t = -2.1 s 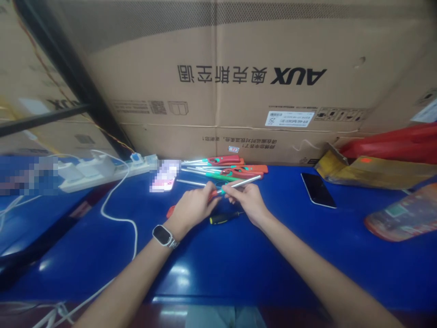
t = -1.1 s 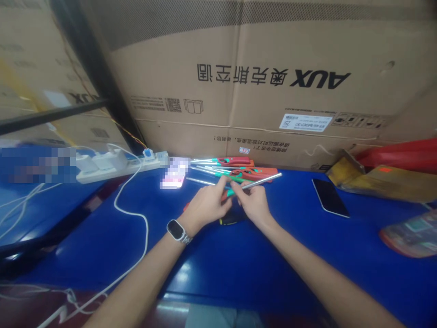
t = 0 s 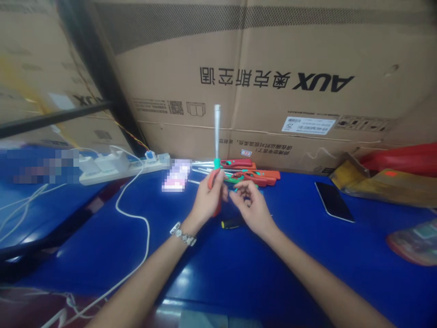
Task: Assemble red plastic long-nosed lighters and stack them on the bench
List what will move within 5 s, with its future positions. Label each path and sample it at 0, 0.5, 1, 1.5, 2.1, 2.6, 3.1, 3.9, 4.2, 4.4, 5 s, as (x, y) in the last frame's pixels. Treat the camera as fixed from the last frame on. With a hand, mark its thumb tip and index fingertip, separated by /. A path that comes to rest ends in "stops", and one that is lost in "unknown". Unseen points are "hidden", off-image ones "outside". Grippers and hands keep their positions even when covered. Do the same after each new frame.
red long-nosed lighter: (216, 175) (225, 190) (225, 204) (225, 205) (222, 205) (220, 204) stops
black and yellow screwdriver: (236, 222) (236, 222) (236, 222) (240, 217) (240, 169) (240, 172) (242, 176) (256, 180) (255, 182) (256, 182) (267, 177)
left hand: (225, 175)/(227, 184) (222, 179)/(222, 190) (236, 210)/(235, 202) (227, 203)/(227, 204) (225, 193)/(225, 191) (219, 207)/(224, 201) (222, 198)/(221, 197) (226, 194)/(224, 194) (225, 195)/(224, 198) (224, 196)/(223, 200) (238, 210)/(235, 199)
right hand: (229, 194)/(233, 191) (238, 199)/(239, 194) (249, 207)/(228, 199) (242, 224)/(239, 216) (236, 170)/(237, 170) (234, 173)/(237, 171) (237, 178)/(237, 173) (253, 179)/(257, 174) (253, 180)/(256, 176) (249, 181)/(254, 177) (254, 179)/(261, 177)

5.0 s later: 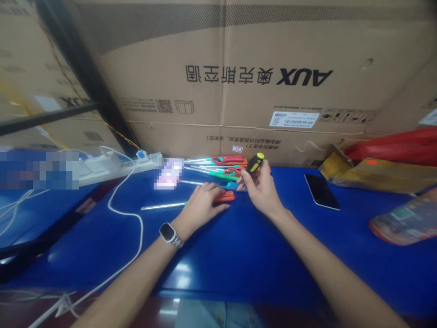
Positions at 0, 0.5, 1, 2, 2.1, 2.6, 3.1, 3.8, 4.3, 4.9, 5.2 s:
black and yellow screwdriver: (250, 169) (246, 173) (247, 172) (247, 170) (245, 171) (239, 172) (236, 170) stops
left hand: (229, 205)/(226, 194) (224, 202)/(224, 195) (225, 199)/(224, 194) (228, 202)/(225, 192) (227, 202)/(224, 194) (227, 202)/(225, 196) (238, 186)/(233, 187) (237, 186)/(232, 186) (235, 186)/(234, 187) (230, 192)/(228, 182) (212, 187)/(200, 174)
right hand: (241, 173)/(249, 171) (238, 175)/(245, 174) (238, 176)/(245, 173) (237, 173)/(246, 171) (236, 173)/(245, 172) (231, 176)/(233, 172) (227, 173)/(235, 174) (224, 175)/(235, 178) (226, 176)/(229, 175) stops

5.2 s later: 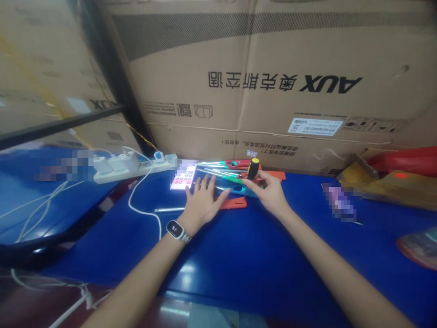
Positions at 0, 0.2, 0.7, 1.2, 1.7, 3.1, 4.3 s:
left hand: (228, 191)/(214, 177) (226, 185)/(212, 173) (226, 177)/(215, 168) (232, 172)/(230, 161) (224, 186)/(213, 172) (249, 190)/(248, 194) (250, 194)/(253, 196)

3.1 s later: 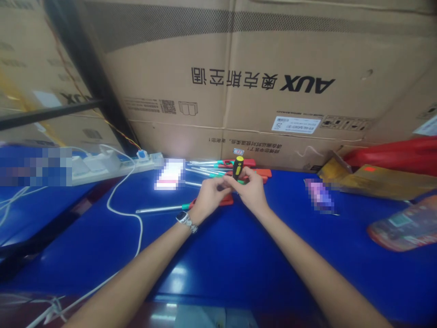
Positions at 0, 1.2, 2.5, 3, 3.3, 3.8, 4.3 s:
red long-nosed lighter: (208, 202) (209, 204) (208, 202) (207, 201) (209, 201) (208, 188) (223, 187)
black and yellow screwdriver: (236, 172) (237, 175) (239, 172) (239, 171) (248, 173) (237, 200) (233, 222)
left hand: (235, 188)/(234, 191) (235, 191)/(239, 193) (229, 205)/(226, 202) (230, 205)/(226, 201) (224, 210)/(225, 195) (213, 193)/(216, 187) (228, 194)/(234, 184)
right hand: (226, 176)/(236, 181) (230, 184)/(227, 179) (226, 177)/(239, 177) (227, 175)/(244, 178) (239, 178)/(246, 180) (236, 209)/(241, 207) (238, 197)/(250, 200)

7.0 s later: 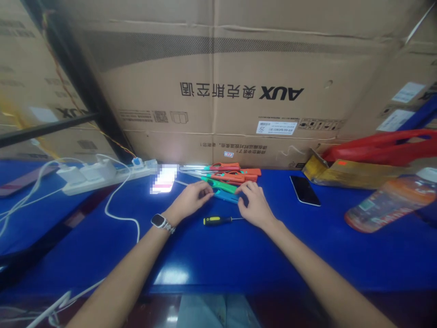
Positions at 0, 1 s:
left hand: (214, 195)/(213, 197) (224, 208)/(225, 198)
right hand: (242, 199)/(235, 196) (232, 207)/(231, 199)

